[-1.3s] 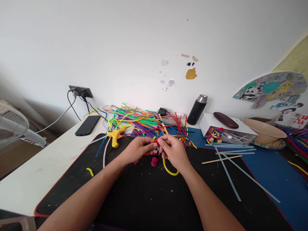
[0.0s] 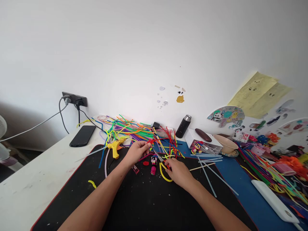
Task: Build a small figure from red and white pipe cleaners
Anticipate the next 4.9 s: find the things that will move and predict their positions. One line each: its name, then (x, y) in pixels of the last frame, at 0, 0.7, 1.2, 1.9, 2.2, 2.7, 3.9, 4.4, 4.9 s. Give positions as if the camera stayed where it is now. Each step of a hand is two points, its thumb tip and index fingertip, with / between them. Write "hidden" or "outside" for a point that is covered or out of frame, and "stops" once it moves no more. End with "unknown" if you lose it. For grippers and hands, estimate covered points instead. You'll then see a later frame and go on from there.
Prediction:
small red pipe cleaner piece: (151, 142) (151, 143) (154, 149) (157, 151) (155, 146) (155, 147) (156, 158) (157, 159) (154, 152)
scissors with yellow and red handles: (163, 166) (163, 166) (167, 163) (164, 164) (164, 164) (170, 167) (169, 175) (168, 177) (169, 172)
left hand: (153, 143)/(148, 151) (154, 144)/(149, 151) (157, 149)/(155, 156) (159, 152)/(159, 157) (157, 148)/(157, 153) (157, 148)/(155, 155) (159, 158)/(156, 165) (160, 160)/(156, 166) (157, 149)/(154, 155)
right hand: (168, 170)/(166, 166) (168, 173)/(166, 170) (167, 164)/(172, 167) (160, 163)/(161, 164) (159, 161)/(162, 163) (174, 162)/(165, 164) (163, 172)/(164, 173) (161, 172)/(164, 174) unknown

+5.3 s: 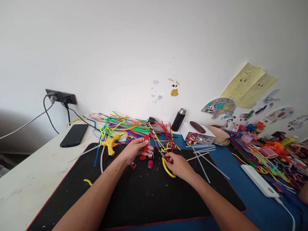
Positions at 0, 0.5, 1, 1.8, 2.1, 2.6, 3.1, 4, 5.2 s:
small red pipe cleaner piece: (147, 139) (147, 139) (144, 139) (152, 144) (152, 143) (152, 141) (151, 141) stops
left hand: (150, 141)/(148, 145) (151, 141)/(147, 146) (151, 139)/(147, 143) (153, 141)/(149, 144) (154, 141)/(150, 143) (155, 142)/(153, 140) (152, 139)/(151, 140) (153, 139)/(151, 140) (154, 141)/(151, 143)
right hand: (165, 161)/(165, 158) (155, 156)/(154, 157) (150, 140)/(149, 146) (155, 142)/(156, 150) (156, 142)/(155, 150) (156, 141)/(154, 147) stops

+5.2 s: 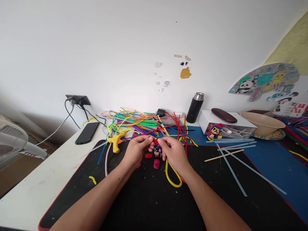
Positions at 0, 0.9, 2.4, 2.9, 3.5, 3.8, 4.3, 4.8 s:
small red pipe cleaner piece: (155, 141) (152, 148) (151, 149) (153, 145) (152, 148) (153, 145) stops
left hand: (155, 138)/(153, 141) (147, 148)/(151, 151) (149, 150)/(150, 155) (151, 146)/(154, 148) (147, 150)/(150, 154) (152, 146)/(154, 141) (153, 142)/(153, 143) (152, 144)/(155, 145)
right hand: (158, 139)/(158, 146) (154, 149)/(154, 154) (153, 150)/(153, 155) (154, 147)/(153, 152) (154, 151)/(153, 156) (155, 146)/(154, 149) (157, 143)/(155, 147) (156, 145)/(154, 149)

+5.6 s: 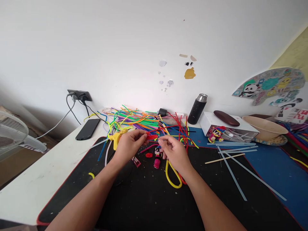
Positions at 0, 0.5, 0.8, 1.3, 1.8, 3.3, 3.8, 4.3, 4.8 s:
small red pipe cleaner piece: (151, 137) (157, 139) stops
left hand: (149, 135)/(149, 137) (157, 140)/(156, 142) (158, 141)/(157, 144) (156, 140)/(155, 143) (158, 140)/(156, 143) (161, 143)/(156, 142) (158, 141)/(156, 142) (157, 139)/(152, 144) (159, 138)/(155, 142)

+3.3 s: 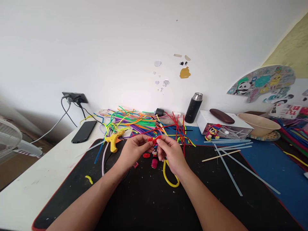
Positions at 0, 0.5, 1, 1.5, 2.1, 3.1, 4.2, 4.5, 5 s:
small red pipe cleaner piece: (155, 140) (155, 139) (153, 139) (154, 139) (154, 140) (152, 143) (151, 143) (152, 143) (151, 145)
left hand: (157, 143)/(153, 143) (154, 141)/(152, 142) (152, 139)/(149, 144) (154, 138)/(151, 143) (155, 140)/(152, 144) (151, 144)/(152, 148) (152, 138)/(150, 145) (154, 140)/(150, 145) (154, 143)/(149, 147)
right hand: (157, 138)/(157, 143) (159, 137)/(159, 140) (158, 138)/(158, 142) (157, 138)/(157, 143) (156, 138)/(156, 144) (155, 143)/(154, 150) (156, 142)/(154, 147) (155, 143)/(154, 148) (153, 146)/(152, 152)

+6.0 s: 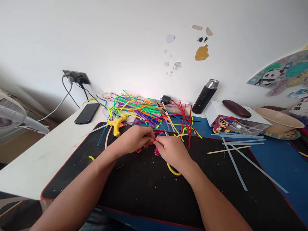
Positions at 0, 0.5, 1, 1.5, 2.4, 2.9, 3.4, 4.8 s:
small red pipe cleaner piece: (154, 140) (155, 142) (158, 129) stops
left hand: (151, 140)/(153, 142) (152, 142)/(155, 144) (160, 127)/(155, 129) (160, 128)/(155, 128) (157, 128)/(156, 129) (160, 130)/(158, 128) (160, 129)/(156, 129) (157, 128)/(155, 129)
right hand: (156, 142)/(158, 150) (155, 143)/(158, 151) (159, 130)/(157, 136) (161, 129)/(159, 134) (159, 131)/(155, 133) (160, 132)/(157, 135) (161, 129)/(160, 132) (160, 129)/(158, 134)

